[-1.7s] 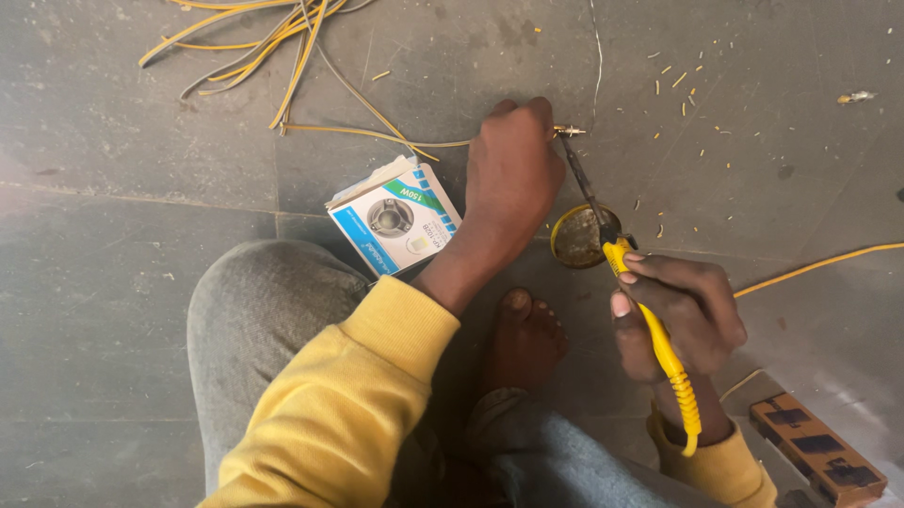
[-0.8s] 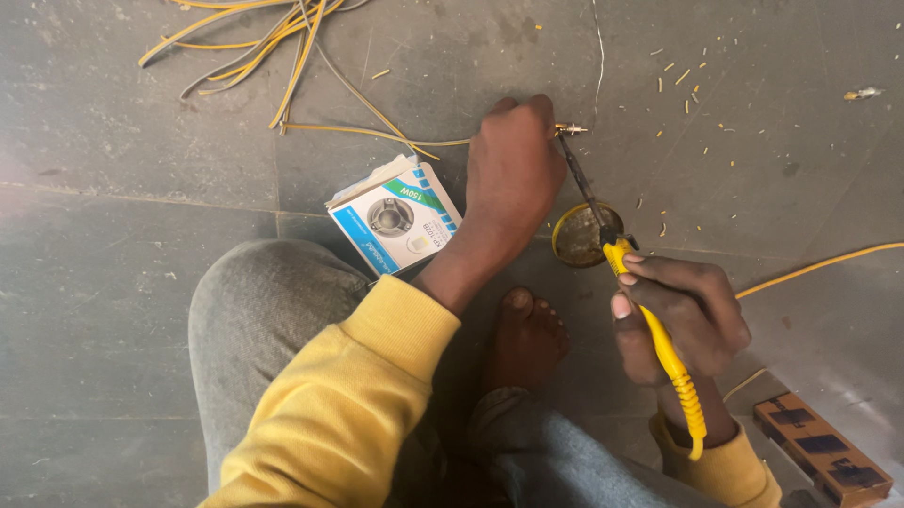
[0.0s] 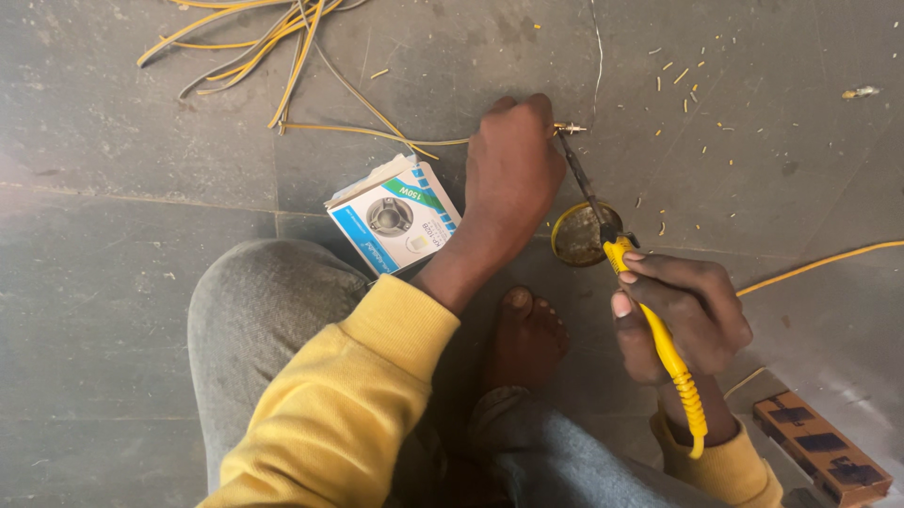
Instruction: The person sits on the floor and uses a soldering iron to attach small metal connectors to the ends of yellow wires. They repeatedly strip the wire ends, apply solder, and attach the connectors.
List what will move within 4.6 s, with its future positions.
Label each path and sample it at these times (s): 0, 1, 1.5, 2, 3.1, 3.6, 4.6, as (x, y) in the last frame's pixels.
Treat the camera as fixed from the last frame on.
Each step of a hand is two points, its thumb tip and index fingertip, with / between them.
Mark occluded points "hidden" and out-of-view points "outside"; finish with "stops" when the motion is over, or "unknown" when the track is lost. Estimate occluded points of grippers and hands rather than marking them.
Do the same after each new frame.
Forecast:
yellow soldering iron: (619, 255) (734, 280) (738, 247) (709, 301) stops
yellow-grey wire with metal plug: (431, 143) (433, 139) (436, 141) (442, 139) (865, 358) outside outside
left hand: (536, 140)/(540, 130) (535, 136)/(543, 127) (543, 137)/(549, 128) (544, 139)/(551, 131) (863, 394)/(880, 386) outside outside
right hand: (620, 288)/(632, 277) (684, 278)/(692, 279) (665, 247)/(669, 236) (696, 275)/(696, 249) (875, 355)/outside outside outside

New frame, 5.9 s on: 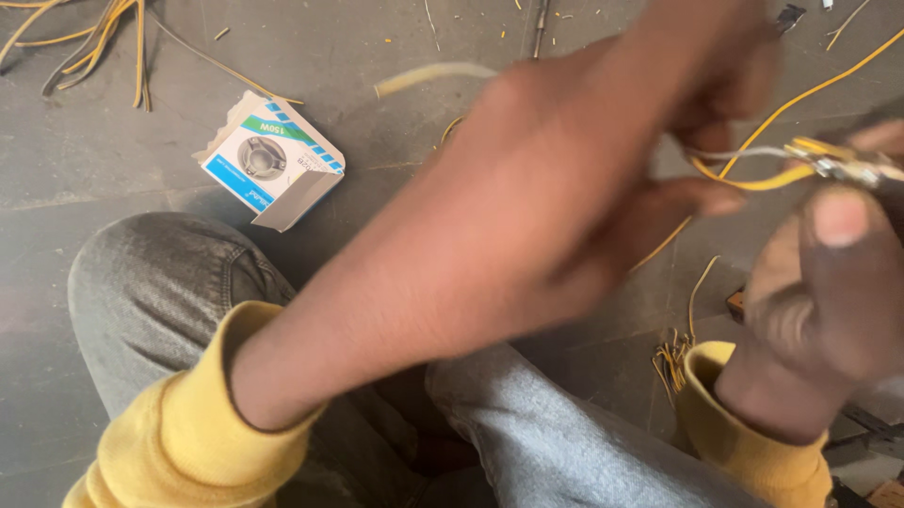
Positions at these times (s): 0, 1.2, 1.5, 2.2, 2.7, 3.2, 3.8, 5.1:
yellow-grey wire with metal plug: (702, 165) (515, 142) (501, 151) (496, 162) (469, 175) (591, 73) (676, 129) (578, 229)
left hand: (658, 225)/(662, 187) (508, 46)/(538, 64) (480, 46)/(511, 61) (483, 54)/(505, 67) (464, 71)/(481, 81) (560, 88)/(564, 95) (617, 190)/(617, 172) (751, 328)/(737, 305)
right hand: (853, 208)/(862, 171) (519, 181)/(504, 210) (500, 189)/(497, 216) (495, 223)/(508, 240) (489, 237)/(483, 228) (595, 174)/(590, 147) (714, 138)/(723, 149) (841, 235)/(823, 240)

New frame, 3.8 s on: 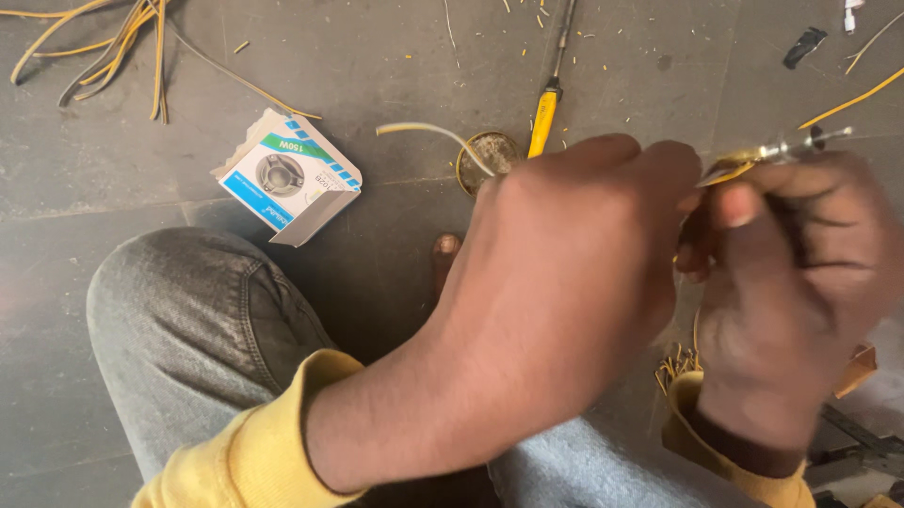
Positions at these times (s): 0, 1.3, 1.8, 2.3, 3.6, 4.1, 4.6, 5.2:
yellow-grey wire with metal plug: (710, 179) (605, 258) (800, 250) (715, 291) (713, 274) (778, 259) (715, 265) (607, 114)
left hand: (658, 231)/(662, 216) (772, 360)/(760, 339) (698, 340)/(709, 323) (752, 363)/(770, 315) (755, 302)/(780, 279) (737, 333)/(741, 289) (737, 275)/(732, 245) (626, 141)/(604, 145)
right hand: (740, 187)/(746, 196) (845, 278)/(828, 281) (880, 278)/(889, 291) (885, 330)/(854, 295) (862, 301)/(817, 280) (839, 301)/(801, 271) (841, 281)/(813, 222) (520, 265)/(534, 208)

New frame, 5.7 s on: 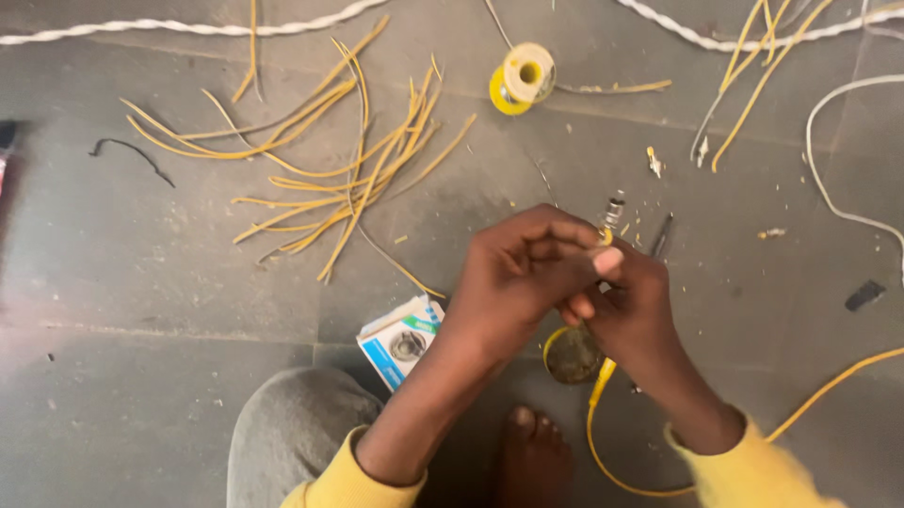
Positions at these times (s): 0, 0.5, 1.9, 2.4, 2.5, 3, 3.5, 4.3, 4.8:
yellow-grey wire piece: hidden hidden (699, 385) (894, 462) (895, 464) (890, 454) outside outside outside
left hand: (610, 256)/(606, 245) (469, 199)/(457, 188) (778, 345)/(777, 282) (885, 473)/(859, 480) (888, 472)/(859, 483) (900, 485)/(873, 474) outside outside outside
right hand: (566, 267)/(568, 271) outside (823, 324)/(798, 303) (899, 490)/outside (897, 495)/outside (890, 463)/(902, 440) outside outside (883, 504)/outside

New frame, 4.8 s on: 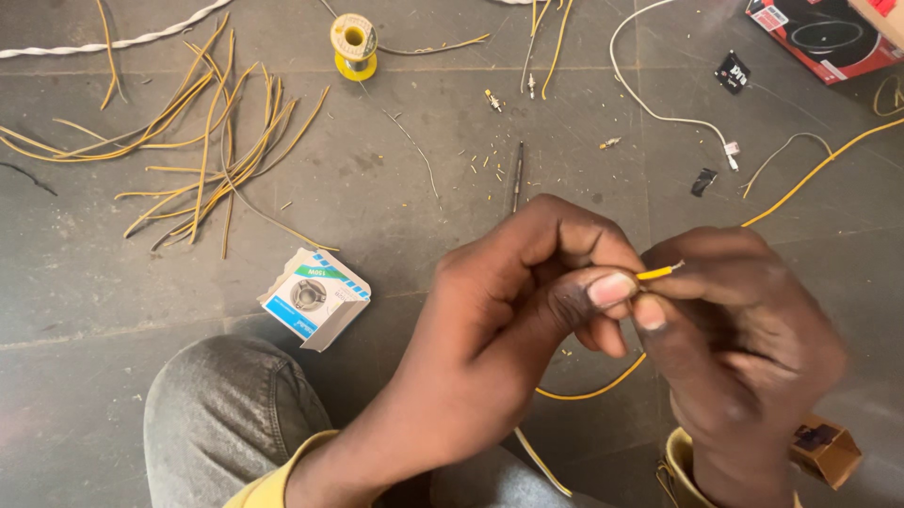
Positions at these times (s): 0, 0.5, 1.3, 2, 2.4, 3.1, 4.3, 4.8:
yellow-grey wire piece: (643, 277) (636, 270) (619, 247) (648, 262) (649, 270) (555, 299) (551, 285) (560, 287)
left hand: (614, 276)/(622, 276) (603, 279)/(618, 270) (587, 257)/(599, 267) (608, 275)/(624, 272) (612, 296)/(619, 283) (606, 284)/(606, 272) (591, 273)/(583, 248) (609, 285)/(591, 259)
right hand: (650, 295)/(674, 274) (670, 283)/(697, 266) (670, 299)/(679, 264) (717, 317)/(707, 268) (750, 325)/(699, 256) (771, 305)/(694, 248) (707, 316)/(672, 254) (713, 311)/(701, 251)

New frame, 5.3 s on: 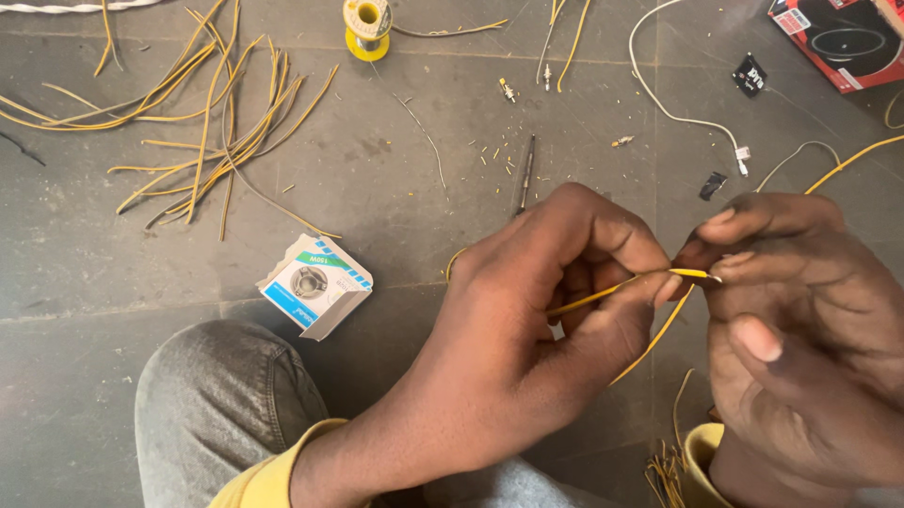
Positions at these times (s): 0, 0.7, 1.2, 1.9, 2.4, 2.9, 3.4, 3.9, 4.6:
yellow-grey wire piece: (593, 298) (608, 299) (474, 190) (296, 233) (418, 170) (403, 174) (415, 198) stops
small metal connector: (507, 90) (507, 90) (507, 90) (507, 90) (498, 73) (421, 171) stops
left hand: (650, 300)/(638, 271) (653, 306)/(645, 277) (463, 205)/(455, 185) (374, 179)/(381, 168) (412, 173)/(406, 163) (406, 175)/(399, 174) (418, 198)/(414, 194) stops
right hand: (760, 334)/(732, 280) (697, 293)/(715, 281) (538, 304)/(529, 274) (450, 304)/(456, 298) (517, 92)/(519, 84) (438, 193)/(432, 179) (439, 200)/(436, 189) stops

